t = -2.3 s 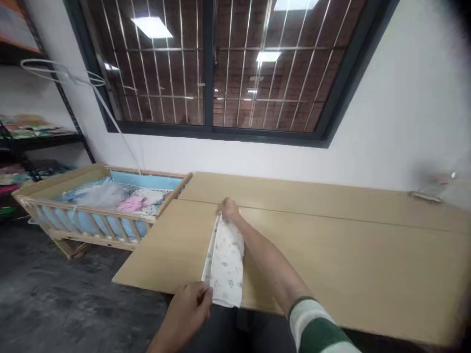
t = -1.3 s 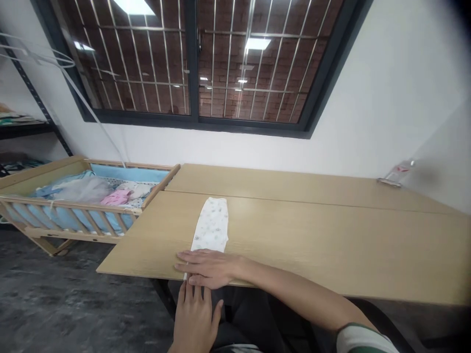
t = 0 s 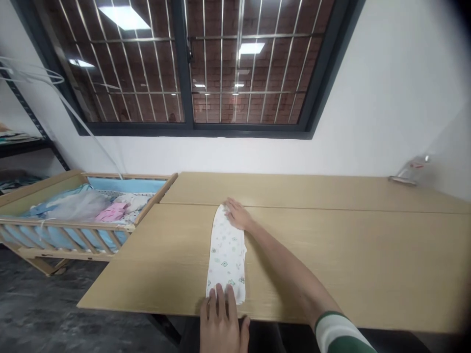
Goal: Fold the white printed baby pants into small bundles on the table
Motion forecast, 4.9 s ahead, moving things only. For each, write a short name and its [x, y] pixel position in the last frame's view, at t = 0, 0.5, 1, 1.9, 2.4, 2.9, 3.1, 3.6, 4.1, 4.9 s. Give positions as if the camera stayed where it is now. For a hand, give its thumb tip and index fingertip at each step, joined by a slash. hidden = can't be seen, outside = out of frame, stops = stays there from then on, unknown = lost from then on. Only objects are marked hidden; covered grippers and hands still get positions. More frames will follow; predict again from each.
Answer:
white printed baby pants: [227, 255] [229, 253] [231, 274] [232, 244] [229, 250] [229, 254] [230, 253] [228, 256] [232, 254] [230, 247]
left hand: [240, 312]/[232, 286] [228, 319]/[228, 295] [212, 336]/[233, 326] [223, 226]/[220, 225] [248, 288]/[234, 262] [246, 307]/[229, 279] [245, 305]/[231, 277] [239, 303]/[232, 275] [215, 269]/[219, 267] [216, 244]/[214, 246]
right hand: [228, 212]/[225, 202] [236, 303]/[230, 286] [251, 330]/[239, 326] [238, 222]/[242, 217] [227, 235]/[226, 218] [210, 280]/[201, 263] [217, 258]/[210, 245] [223, 239]/[218, 225] [241, 294]/[236, 267] [243, 242]/[244, 241]

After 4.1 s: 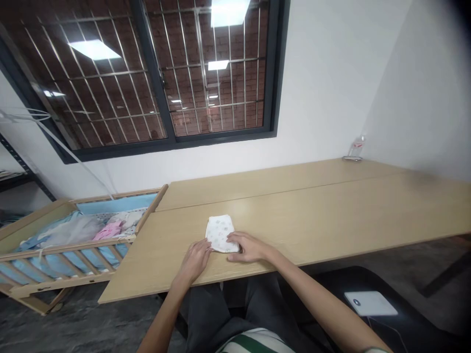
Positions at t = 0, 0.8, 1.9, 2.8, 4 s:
left hand: [210, 248]/[213, 247] [208, 232]/[208, 234] [224, 236]/[213, 224] [214, 239]/[218, 230] [227, 247]/[221, 234]
right hand: [231, 259]/[225, 243] [230, 225]/[231, 225] [223, 233]/[221, 221] [234, 235]/[225, 223] [219, 212]/[217, 207]

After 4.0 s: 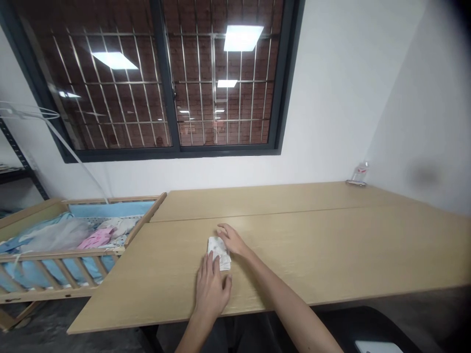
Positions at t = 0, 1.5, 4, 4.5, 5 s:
white printed baby pants: [219, 253] [218, 255] hidden hidden [178, 297]
left hand: [224, 274]/[218, 257] [210, 261]/[203, 261] unknown
right hand: [218, 231]/[216, 225] [233, 230]/[231, 224] unknown

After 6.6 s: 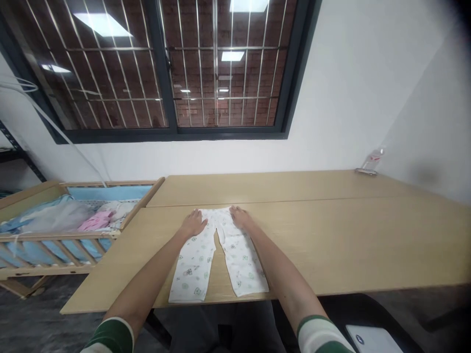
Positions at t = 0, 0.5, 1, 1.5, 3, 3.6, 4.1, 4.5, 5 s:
white printed baby pants: [219, 250] [219, 247] [215, 246] [199, 246] [195, 247] [197, 252] [197, 248] [201, 255] [206, 247]
left hand: [206, 219]/[200, 212] [254, 256]/[246, 256] [257, 272]/[255, 280] [202, 265]/[197, 286] [204, 314]/[200, 285] [208, 311]/[202, 284] [191, 295]/[192, 282] [185, 307]/[195, 298] [191, 274]/[197, 267]
right hand: [233, 215]/[228, 212] [233, 205]/[233, 205] [229, 203]/[230, 202] [205, 199]/[207, 196] [179, 269]/[167, 259] [194, 213]/[192, 206] [199, 237]/[195, 235] [213, 302]/[204, 295] [220, 267]/[214, 267]

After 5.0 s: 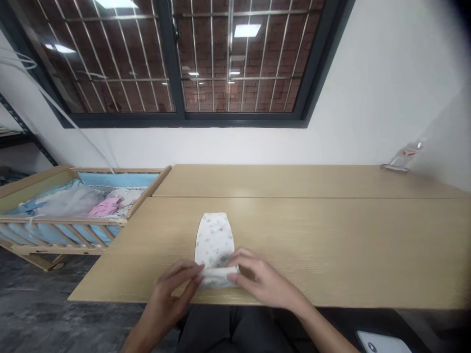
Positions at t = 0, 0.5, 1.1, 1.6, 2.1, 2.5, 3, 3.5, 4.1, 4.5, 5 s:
white printed baby pants: [216, 249] [216, 236] [213, 234] [215, 236] [215, 239] [215, 238] [217, 227] [216, 222] stops
left hand: [198, 277]/[205, 270] [206, 211]/[209, 212] [232, 277]/[223, 257] [224, 277]/[223, 255] [224, 274]/[222, 254] [202, 260]/[208, 255] [204, 233]/[205, 235] [209, 215]/[206, 211] [207, 216]/[205, 203] [221, 228]/[215, 211] [216, 226]/[206, 210]
right hand: [231, 274]/[224, 272] [222, 210]/[224, 210] [204, 246]/[193, 230] [205, 238]/[197, 228] [210, 226]/[204, 214] [218, 218]/[216, 221] [231, 259]/[217, 233] [224, 217]/[226, 217] [224, 214]/[223, 204] [217, 231]/[212, 213] [217, 231]/[220, 210]

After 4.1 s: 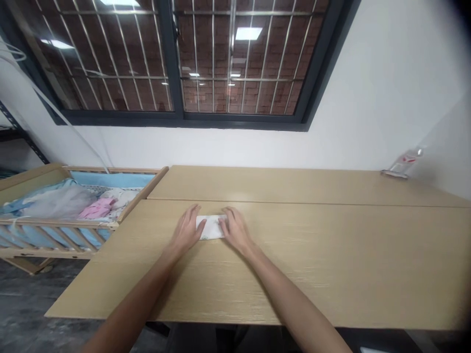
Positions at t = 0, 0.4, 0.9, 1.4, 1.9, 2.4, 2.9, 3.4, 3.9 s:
white printed baby pants: [211, 227] [212, 227] [211, 226] [214, 225] [213, 220] [222, 230] stops
left hand: [204, 221]/[202, 207] [218, 234]/[212, 216] [213, 232]/[202, 215] [212, 238]/[210, 218] [206, 220]/[202, 216] [214, 236]/[212, 227] [218, 240]/[221, 232] [229, 271]/[232, 251] [228, 270]/[235, 242]
right hand: [221, 220]/[220, 209] [214, 238]/[209, 218] [213, 238]/[218, 215] [221, 237]/[219, 215] [226, 216]/[231, 205] [230, 214]/[237, 210] [231, 213]/[231, 206] [212, 237]/[204, 231] [222, 225]/[218, 213]

